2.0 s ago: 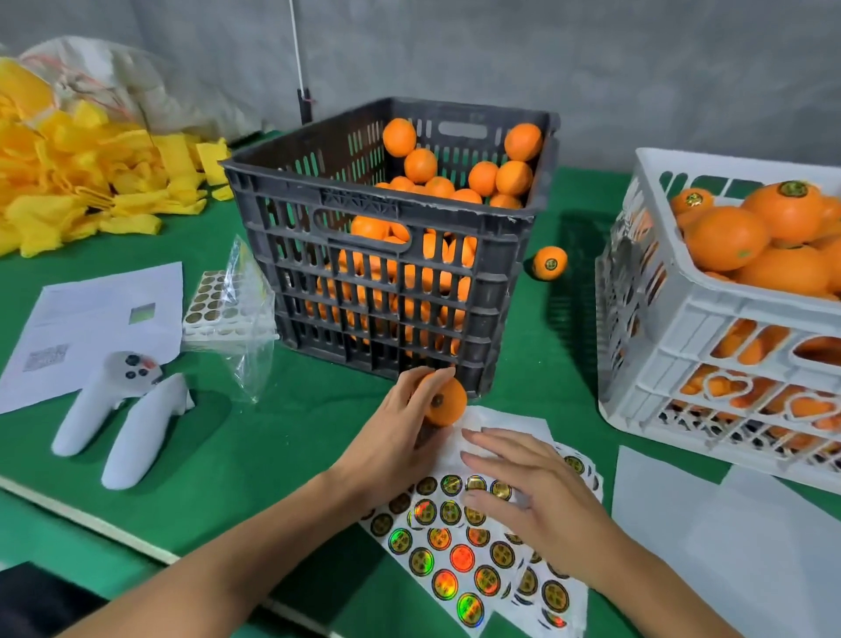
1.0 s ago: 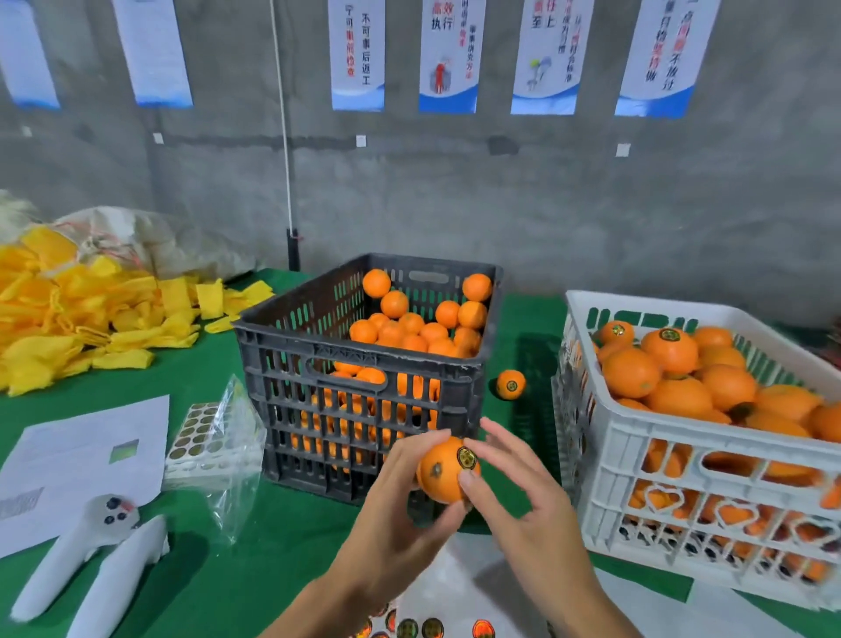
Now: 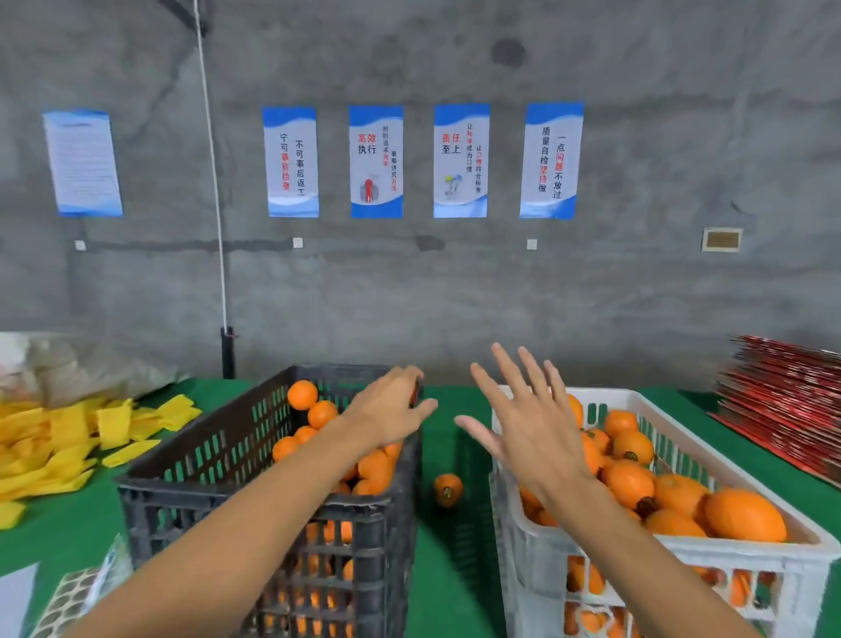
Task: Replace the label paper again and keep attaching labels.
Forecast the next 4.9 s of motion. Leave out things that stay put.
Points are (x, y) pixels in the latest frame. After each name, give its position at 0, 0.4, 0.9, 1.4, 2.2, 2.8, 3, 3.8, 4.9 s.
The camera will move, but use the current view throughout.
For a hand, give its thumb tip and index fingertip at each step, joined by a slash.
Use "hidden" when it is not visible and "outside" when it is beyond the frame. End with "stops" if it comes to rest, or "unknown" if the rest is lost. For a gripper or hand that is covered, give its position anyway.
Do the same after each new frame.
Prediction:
orange: hidden hidden hidden hidden (422, 456) outside outside outside outside
right hand: (461, 416)/(478, 375) (338, 441)/(354, 410) (337, 437)/(354, 405) (342, 428)/(360, 431) (400, 469)/(423, 409) outside/(442, 636) outside outside outside

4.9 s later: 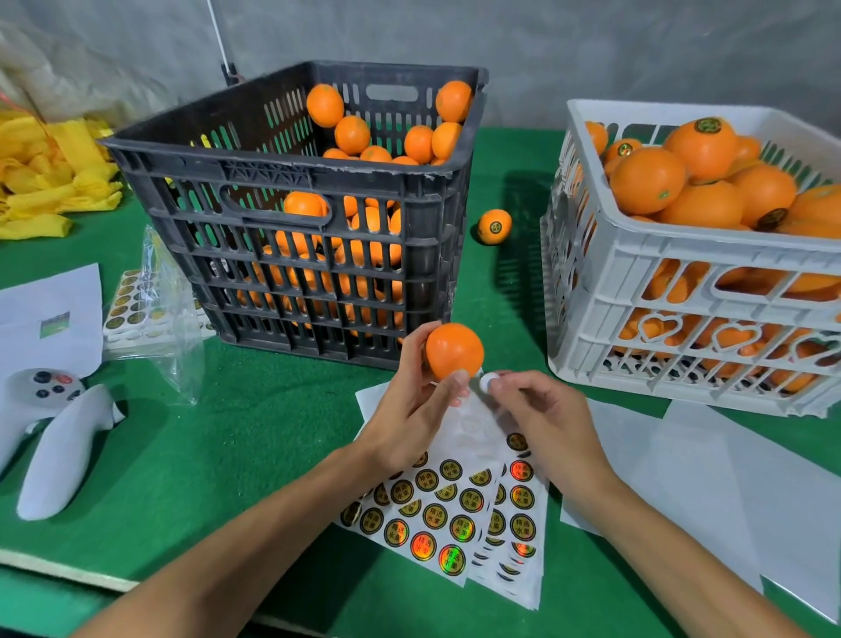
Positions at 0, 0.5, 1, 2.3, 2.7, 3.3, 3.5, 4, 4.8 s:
orange: (453, 351) (464, 359) (684, 62) hidden hidden hidden hidden hidden hidden
orange: hidden hidden hidden hidden hidden hidden (418, 64) (572, 220) (462, 373)
stack of sticker sheets: (447, 493) (447, 493) (447, 493) (447, 493) (447, 493) (447, 493) (447, 493) (447, 493) (460, 475)
round shiny sticker: (490, 383) (490, 356) hidden hidden hidden hidden hidden hidden hidden
left hand: (465, 371)/(441, 325) (481, 385)/(462, 334) (712, 94)/(688, 17) unknown
right hand: (493, 383)/(488, 387) (473, 392)/(486, 352) (661, 150)/(749, 46) (404, 109)/(409, 117) (403, 105)/(407, 121) (400, 91)/(409, 122) (413, 41)/(428, 25) (562, 237)/(613, 175) (506, 466)/(493, 408)

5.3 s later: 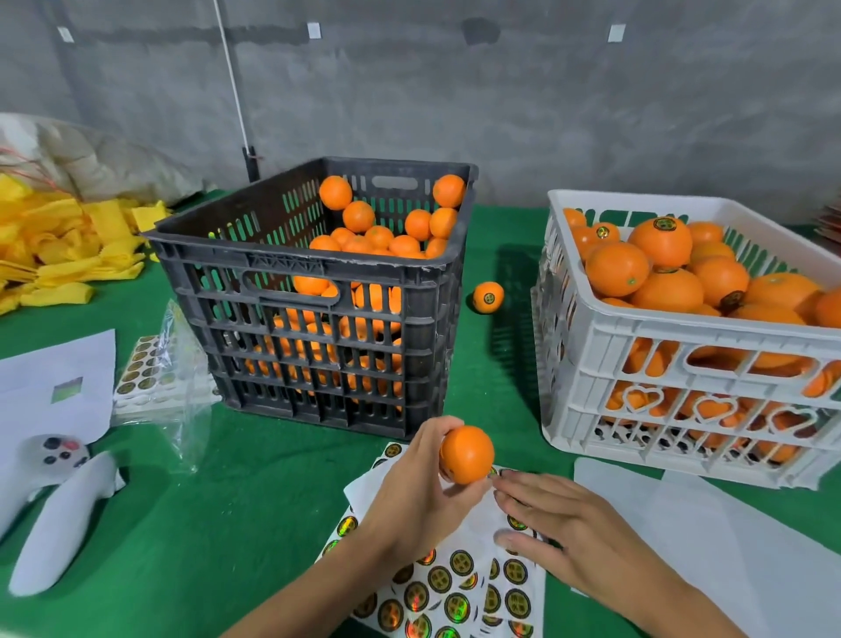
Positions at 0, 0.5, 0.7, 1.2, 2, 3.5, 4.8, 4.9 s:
orange: (465, 454) (461, 452) (455, 450) (447, 447) (458, 444) (491, 419) stops
stack of sticker sheets: (447, 559) (453, 566) (451, 569) (448, 573) (449, 567) (469, 544) stops
left hand: (491, 480)/(466, 427) (490, 483)/(461, 428) (484, 480)/(455, 428) (477, 473)/(446, 426) (487, 457)/(455, 433) (514, 420)/(486, 404) stops
right hand: (502, 537)/(492, 494) (500, 550)/(491, 492) (507, 560)/(494, 493) (498, 563)/(489, 514) (513, 518)/(524, 458) (541, 485)/(535, 465) (542, 479)/(540, 460) (541, 479)/(542, 458)

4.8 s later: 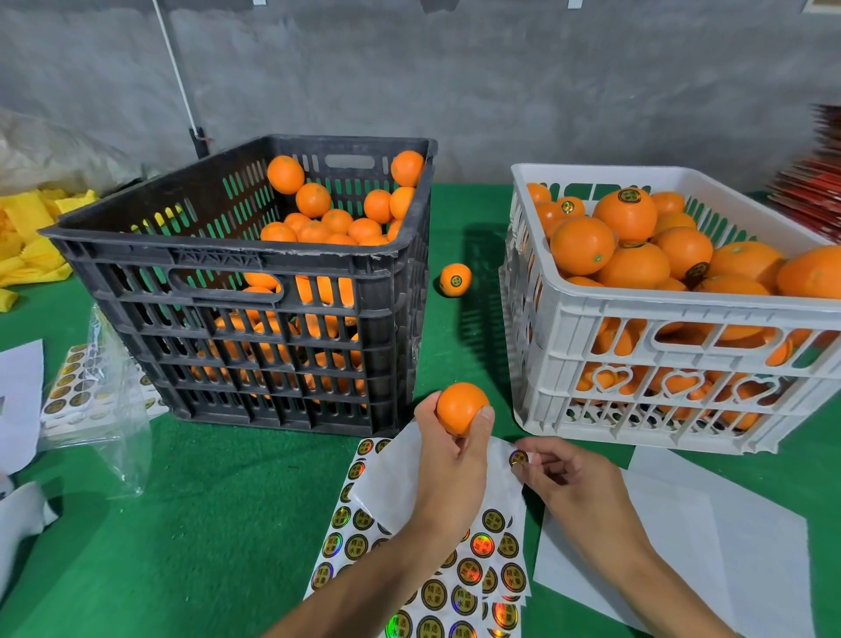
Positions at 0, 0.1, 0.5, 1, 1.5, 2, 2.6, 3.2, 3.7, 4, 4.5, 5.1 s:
orange: (463, 409) (462, 409) (462, 408) (463, 408) (478, 416) (475, 420) (522, 245) (710, 249) stops
orange: hidden hidden hidden hidden hidden hidden hidden hidden hidden hidden (320, 152) (430, 407)
round shiny sticker: (518, 458) (518, 458) (518, 457) (519, 460) (511, 435) (487, 413) hidden hidden hidden hidden hidden hidden
left hand: (485, 410)/(456, 394) (485, 410)/(455, 393) (486, 410)/(456, 394) (487, 410)/(456, 395) (492, 410)/(479, 389) (499, 415)/(497, 408) (531, 199)/(547, 205) (279, 246)/(272, 242) (298, 251)/(307, 216) (308, 278)/(318, 247) (333, 179)/(337, 159) (465, 436)/(447, 378)
right hand: (515, 467)/(513, 448) (515, 467)/(514, 446) (515, 466)/(511, 447) (514, 467)/(509, 454) (576, 407)/(508, 435) (557, 410)/(510, 394) (546, 271)/(568, 194) (353, 162)/(358, 151) (335, 209)/(341, 216) (327, 204)/(337, 218) (327, 190)/(324, 125) (418, 436)/(431, 359)

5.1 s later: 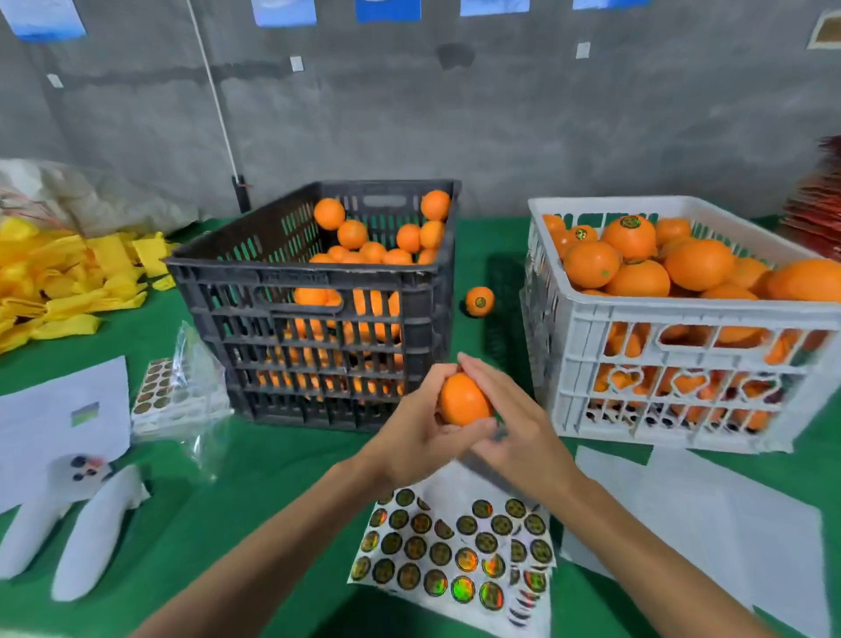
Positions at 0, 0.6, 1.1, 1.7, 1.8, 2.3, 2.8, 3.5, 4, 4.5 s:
orange: (464, 400) (454, 427) (454, 431) (453, 432) (454, 432) (451, 430) (453, 431) (454, 426) (585, 189) hidden
stack of sticker sheets: (453, 539) (462, 520) (460, 522) (461, 522) (462, 522) (457, 520) (458, 517) (458, 517) (458, 517) hidden
left hand: (495, 422)/(477, 376) (478, 445)/(452, 401) (480, 448)/(454, 406) (477, 449)/(453, 410) (478, 448)/(454, 409) (476, 448)/(451, 408) (474, 446)/(451, 408) (479, 448)/(454, 399) (567, 231)/(559, 141) (439, 180)/(437, 174)
right hand: (453, 426)/(463, 360) (474, 502)/(463, 457) (482, 482)/(472, 471) (476, 517)/(481, 493) (476, 517)/(481, 493) (474, 485)/(479, 489) (481, 461)/(484, 474) (474, 432)/(468, 408) (571, 213)/(616, 161) (461, 186)/(453, 164)

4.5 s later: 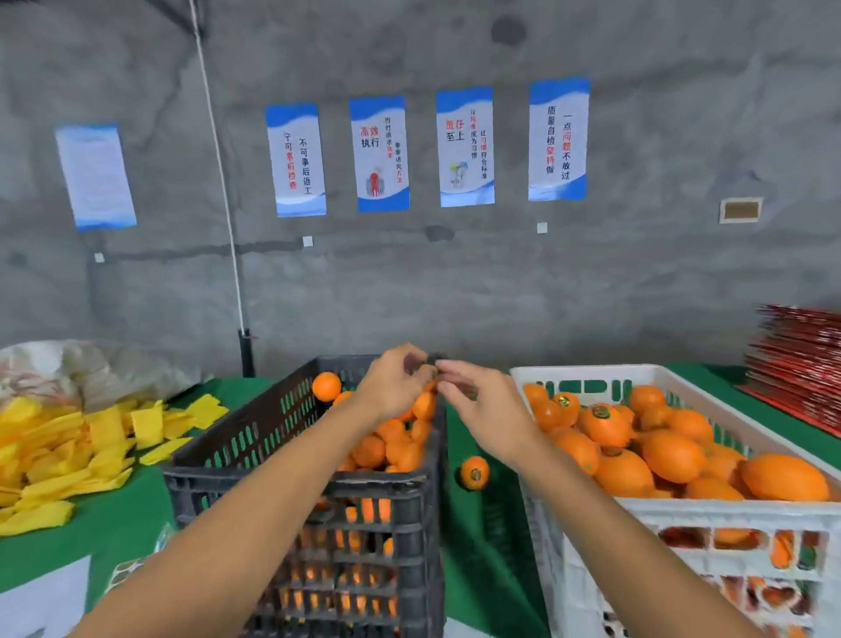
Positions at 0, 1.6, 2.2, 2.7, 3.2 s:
left hand: (425, 376)/(422, 368) (403, 387)/(400, 402) (406, 410)/(401, 405) unknown
right hand: (444, 389)/(435, 369) (408, 355)/(400, 351) (405, 359)/(396, 360) (403, 360)/(394, 365) (399, 360)/(390, 369)

